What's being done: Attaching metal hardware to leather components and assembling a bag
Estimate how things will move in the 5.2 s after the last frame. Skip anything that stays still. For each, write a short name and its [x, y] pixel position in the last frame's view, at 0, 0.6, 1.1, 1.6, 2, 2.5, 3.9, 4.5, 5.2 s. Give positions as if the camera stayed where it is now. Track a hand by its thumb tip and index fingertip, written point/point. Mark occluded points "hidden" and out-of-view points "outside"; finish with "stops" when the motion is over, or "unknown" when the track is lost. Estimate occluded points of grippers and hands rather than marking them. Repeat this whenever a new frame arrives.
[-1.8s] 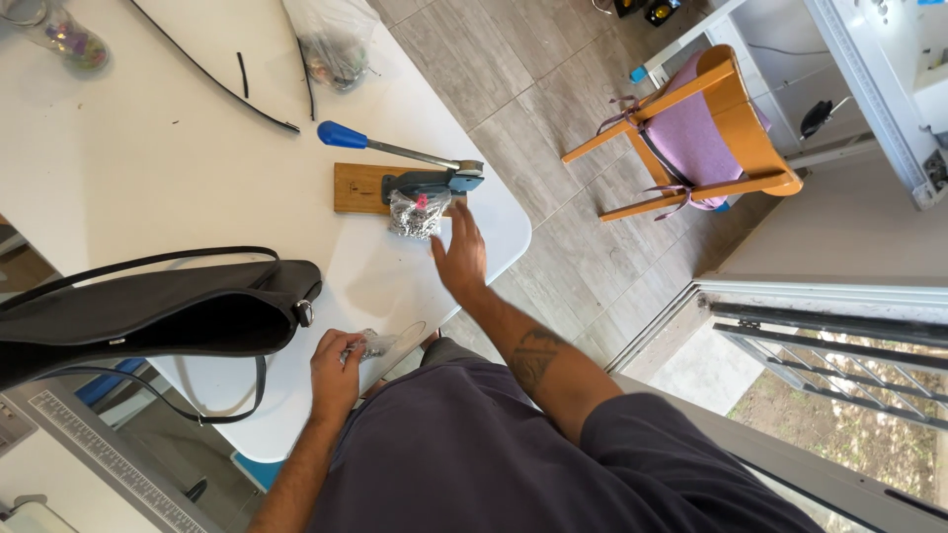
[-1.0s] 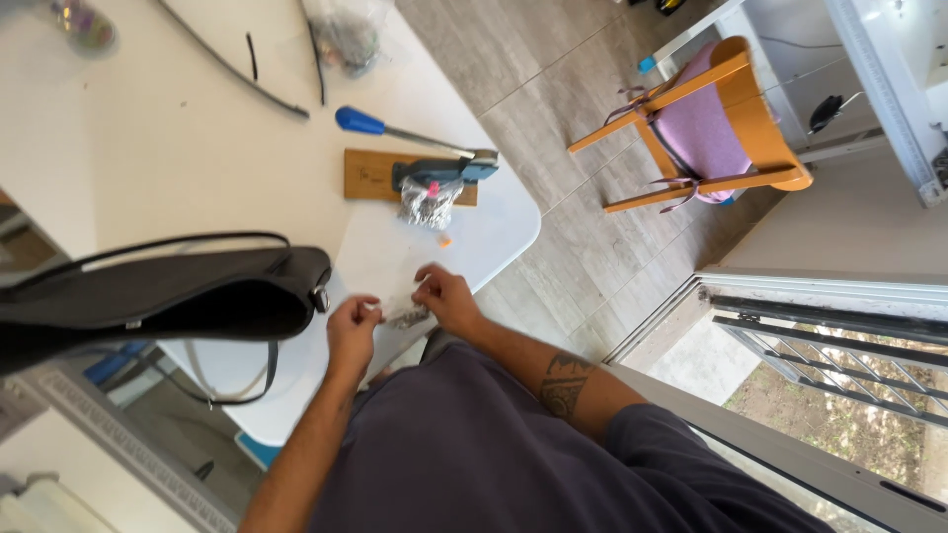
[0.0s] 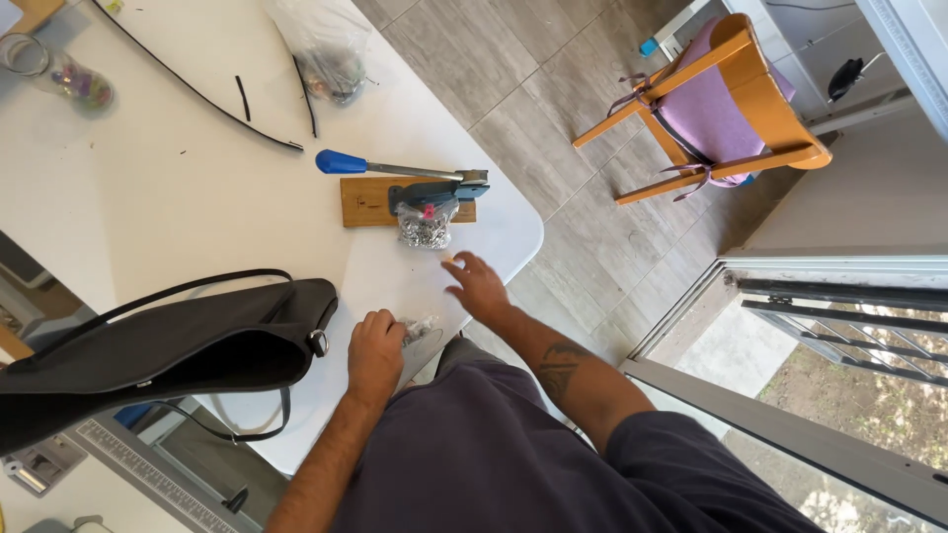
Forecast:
clear bag of dark metal rivets: [421, 330] [405, 323] [408, 325] [403, 327] [390, 332] [381, 366] [690, 210] [744, 1] outside
bag of silver rivets with pink clip: [425, 224] [425, 224] [425, 224] [425, 224] [425, 224] [435, 258] [709, 200] [770, 2] outside
small orange clip: [446, 262] [445, 272] [404, 318] [402, 325] [391, 338] [360, 359] [702, 171] outside outside
left hand: [406, 327]/[399, 335] [394, 318]/[388, 330] [395, 316]/[395, 326] [394, 323]/[396, 330] [389, 335]/[380, 343] [350, 362]/[359, 364] [736, 224]/[703, 150] [778, 6]/outside outside
right hand: [446, 287]/[441, 267] [446, 266]/[437, 267] [402, 318]/[407, 314] [407, 321]/[412, 319] [437, 255]/[454, 229] [443, 255]/[449, 253] [746, 214]/[716, 180] outside outside

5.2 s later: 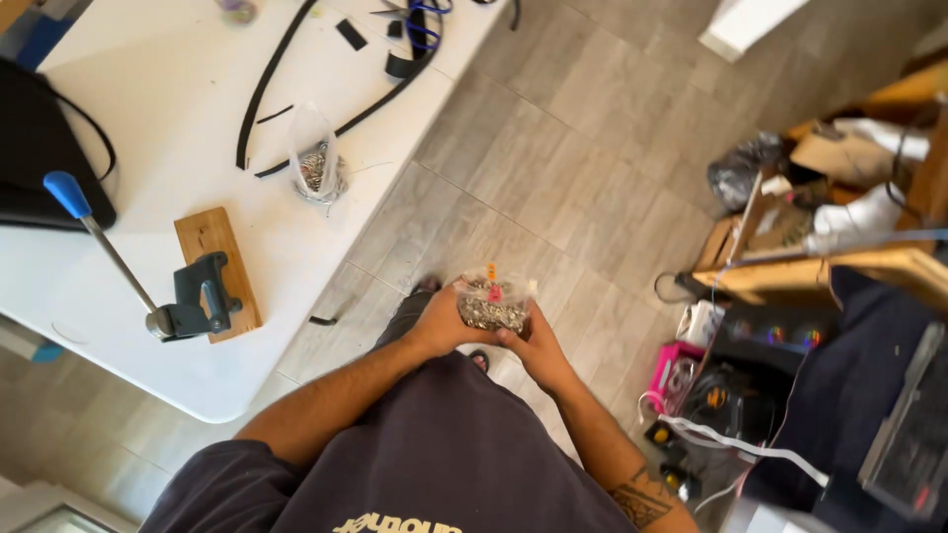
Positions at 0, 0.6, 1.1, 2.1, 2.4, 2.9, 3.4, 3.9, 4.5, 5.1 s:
clear bag of dark metal rivets: [483, 308] [379, 13] outside stops
bag of silver rivets with pink clip: [496, 308] [386, 14] outside stops
small orange clip: [492, 272] outside outside stops
long black leather strap: [388, 95] [388, 95] [388, 95] [388, 95] [388, 95] [388, 95] [388, 95] [451, 57] [448, 6] outside
left hand: [508, 344]/[495, 289] [399, 13]/[350, 5] [341, 7]/outside [319, 59]/[319, 53] [319, 65]/[314, 51] outside [423, 53]/[404, 30] [448, 73]/[436, 61] [448, 115]/[413, 94] [414, 51]/[380, 34]
right hand: [487, 326]/[505, 288] [554, 195]/[557, 199] [587, 130]/[590, 135] [543, 33]/[544, 39] [536, 35]/[539, 42] [543, 39]/[548, 48] [502, 28]/[506, 30] outside outside outside

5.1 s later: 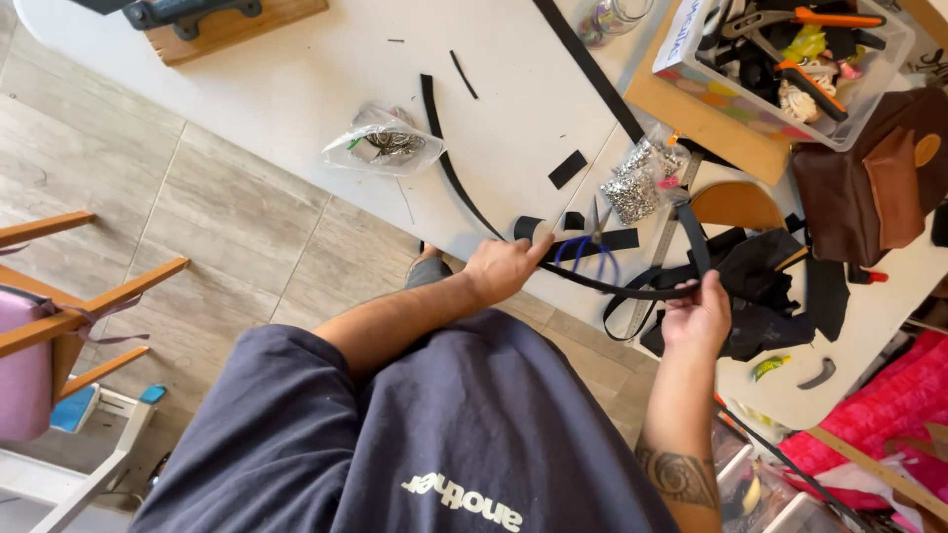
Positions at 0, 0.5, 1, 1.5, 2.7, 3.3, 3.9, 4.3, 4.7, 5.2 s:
long black leather strap: [693, 287] [743, 302] [790, 362] [610, 414] outside outside outside outside outside outside
left hand: [533, 270]/[549, 234] [543, 330]/[519, 328] [430, 410]/[414, 406] [271, 386]/[265, 382] outside outside outside outside outside outside
right hand: [714, 270]/[710, 281] [807, 290]/[806, 271] [916, 306]/[916, 280] [919, 402]/[930, 383] outside outside outside outside outside [513, 43]/[520, 35]

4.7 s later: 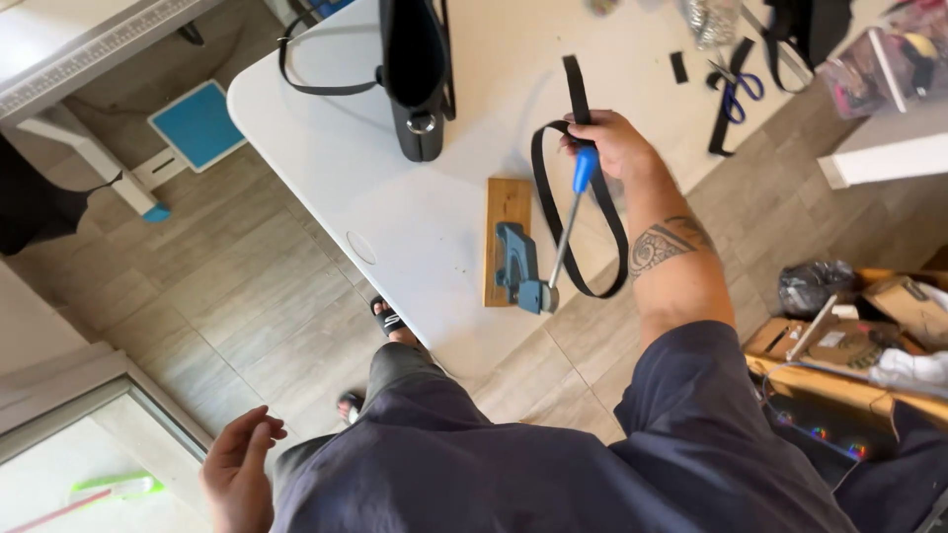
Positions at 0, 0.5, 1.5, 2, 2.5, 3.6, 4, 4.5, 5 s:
long black leather strap: [570, 200] [508, 182] stops
left hand: [266, 424]/[268, 411] [230, 383]/[235, 372] outside outside outside outside outside outside outside
right hand: [570, 128]/[568, 122] [671, 42]/[662, 36] outside outside outside outside outside outside outside

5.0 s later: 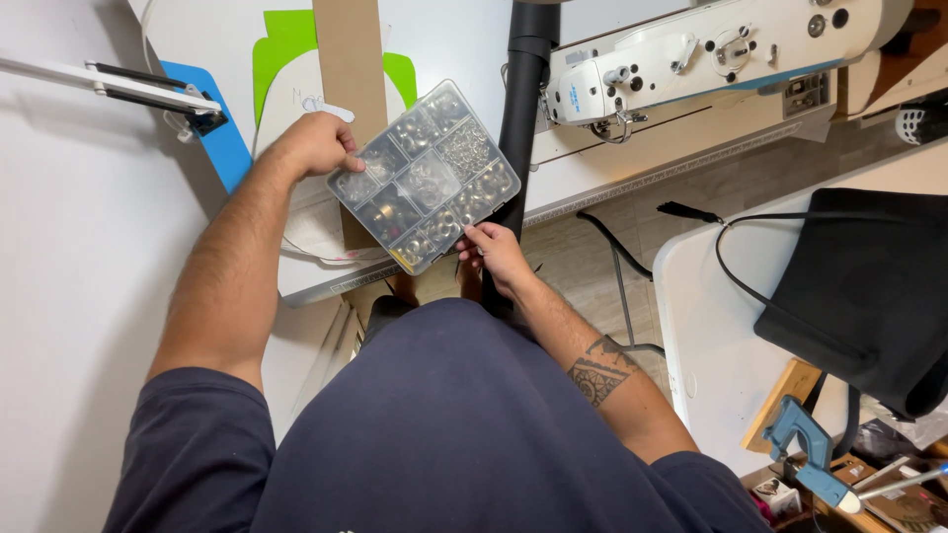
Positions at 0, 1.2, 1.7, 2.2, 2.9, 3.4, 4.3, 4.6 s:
small clear bag of washers: [360, 181] [360, 181] [360, 181] [360, 181] [360, 181] [360, 181] [386, 172] hidden
small metal fitting: hidden hidden [554, 323] [537, 328] [506, 336] [512, 321] [542, 333] [546, 342]
left hand: [360, 170]/[350, 158] [519, 357]/[513, 337] [486, 380]/[467, 365] [533, 360]/[525, 352] [511, 344]/[505, 337] outside [387, 176]/[394, 170] [380, 173]/[380, 176]
right hand: [465, 228]/[461, 236] [564, 303]/[549, 311] [545, 302]/[540, 305] [552, 313]/[513, 314] [506, 331]/[496, 321] [512, 319]/[507, 314] [541, 339]/[539, 325] [540, 346]/[537, 339]

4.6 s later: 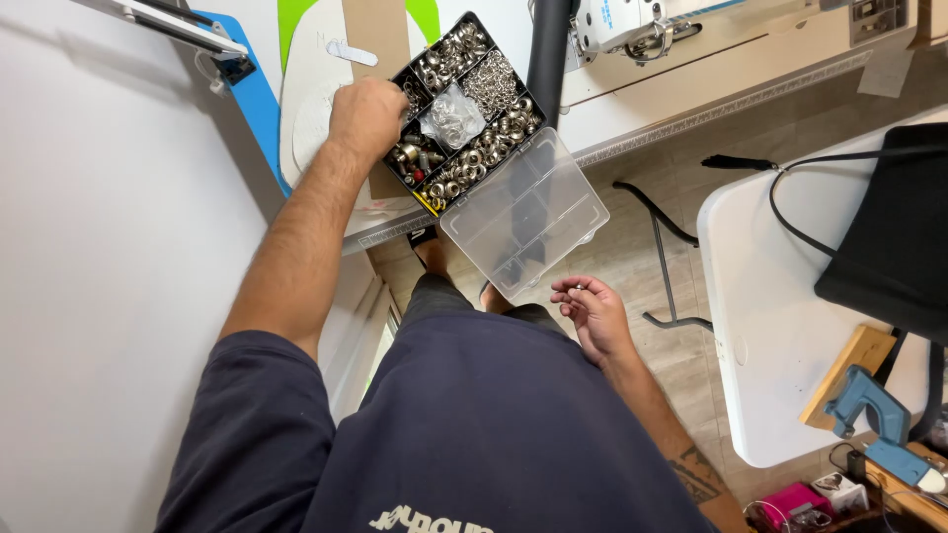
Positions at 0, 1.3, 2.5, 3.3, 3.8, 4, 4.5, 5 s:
yellow square piece: hidden [370, 103] hidden hidden hidden hidden [335, 130] [335, 162]
metal ring clasp: hidden hidden hidden hidden hidden hidden [349, 73] [332, 122]
small metal fitting: [575, 289] [560, 283] [540, 278] [524, 260] [534, 265] [533, 273] [517, 260] [446, 197]
left hand: [400, 114]/[400, 118] [393, 100]/[392, 101] [398, 81]/[405, 89] [396, 100]/[386, 88] [416, 112]/[415, 104] [415, 106]/[417, 103] [358, 79]/[347, 79] [343, 114]/[339, 118]
right hand: [569, 293]/[565, 285] [565, 276]/[556, 276] [545, 266]/[530, 269] [531, 254]/[516, 257] [542, 259]/[529, 261] [540, 264]/[528, 266] [524, 251]/[514, 252] [450, 190]/[440, 191]

